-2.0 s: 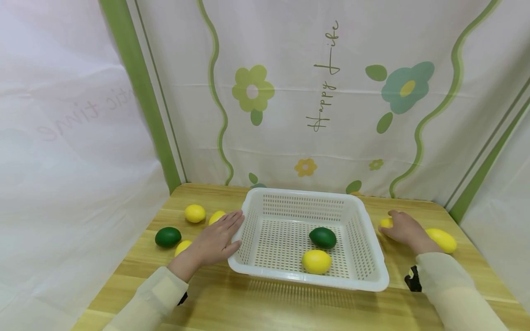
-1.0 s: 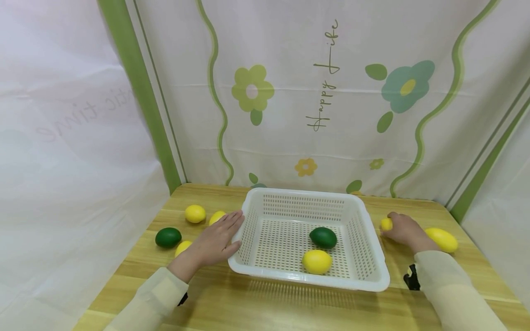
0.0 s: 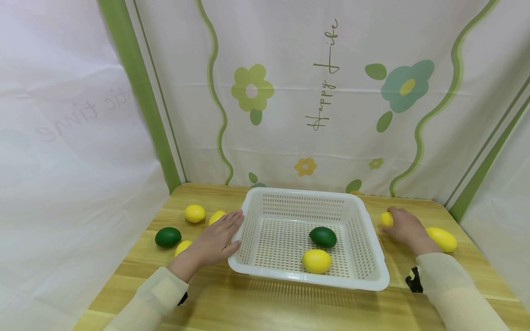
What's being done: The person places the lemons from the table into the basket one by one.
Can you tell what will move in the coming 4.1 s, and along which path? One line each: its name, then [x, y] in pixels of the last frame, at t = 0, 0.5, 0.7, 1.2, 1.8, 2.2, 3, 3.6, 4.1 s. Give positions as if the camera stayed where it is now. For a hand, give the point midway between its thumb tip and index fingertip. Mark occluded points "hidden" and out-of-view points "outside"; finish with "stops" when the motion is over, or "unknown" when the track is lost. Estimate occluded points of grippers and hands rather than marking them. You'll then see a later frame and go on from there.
yellow lemon: [388, 220] [390, 215] [389, 212] [390, 208] [390, 201] [387, 197] [365, 198] [352, 206] [345, 214]
right hand: [388, 222] [389, 215] [390, 214] [392, 211] [391, 204] [387, 199] [363, 200] [349, 209] [342, 218]

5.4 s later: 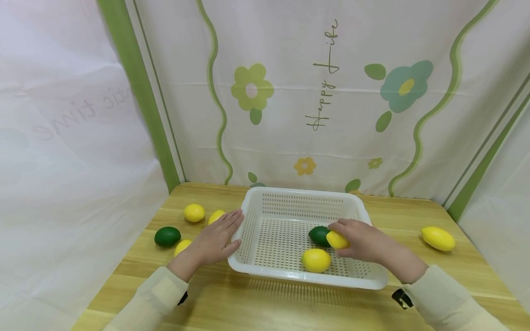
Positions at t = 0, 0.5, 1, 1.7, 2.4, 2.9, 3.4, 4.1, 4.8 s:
yellow lemon: [338, 239] [338, 245] [339, 248] [340, 259] stops
right hand: [334, 246] [335, 252] [335, 254] [336, 250] [342, 239] [350, 230] [369, 218] [402, 209] [423, 212]

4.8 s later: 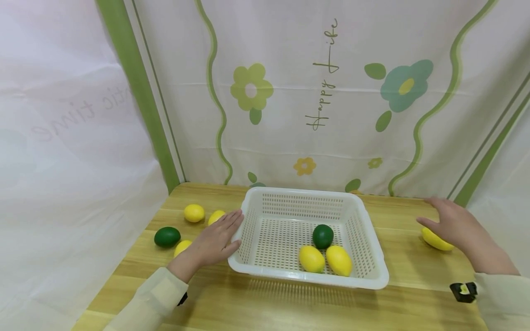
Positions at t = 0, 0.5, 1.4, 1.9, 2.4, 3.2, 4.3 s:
yellow lemon: [436, 239] [436, 239] [433, 233] [431, 234] [430, 233] [431, 234] [425, 220]
right hand: [424, 211] [431, 221] [432, 230] [431, 233] [432, 235] [433, 235] [426, 221]

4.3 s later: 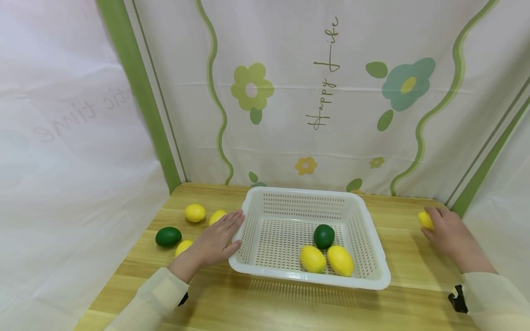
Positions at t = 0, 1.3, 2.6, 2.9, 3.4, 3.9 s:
yellow lemon: [427, 220] [411, 203] [374, 197] [362, 200] [351, 207] [345, 214]
right hand: [428, 221] [413, 206] [373, 198] [361, 201] [350, 211] [343, 220]

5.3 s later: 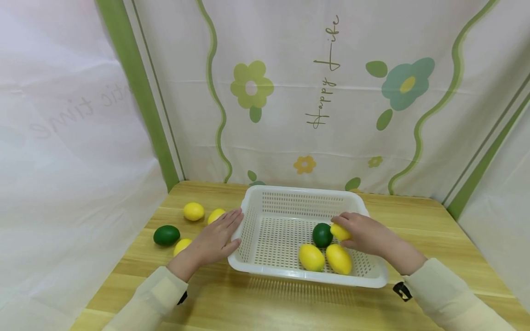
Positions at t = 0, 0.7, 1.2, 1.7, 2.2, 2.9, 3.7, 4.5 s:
yellow lemon: [341, 231] [337, 235] [315, 226] stops
right hand: [339, 236] [341, 235] [344, 232] [352, 226] [363, 223] [375, 235] [380, 257] [379, 263]

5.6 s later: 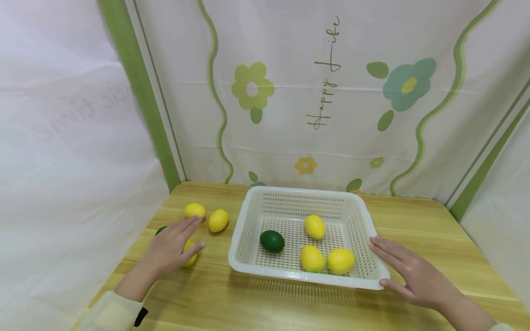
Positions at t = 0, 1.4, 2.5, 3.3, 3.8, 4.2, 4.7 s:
yellow lemon: [189, 253] [187, 252] [190, 251] [192, 250] [193, 249] [193, 246] [197, 240]
left hand: [201, 233] [190, 250] [194, 251] [194, 250] [194, 251] [195, 247] [199, 239]

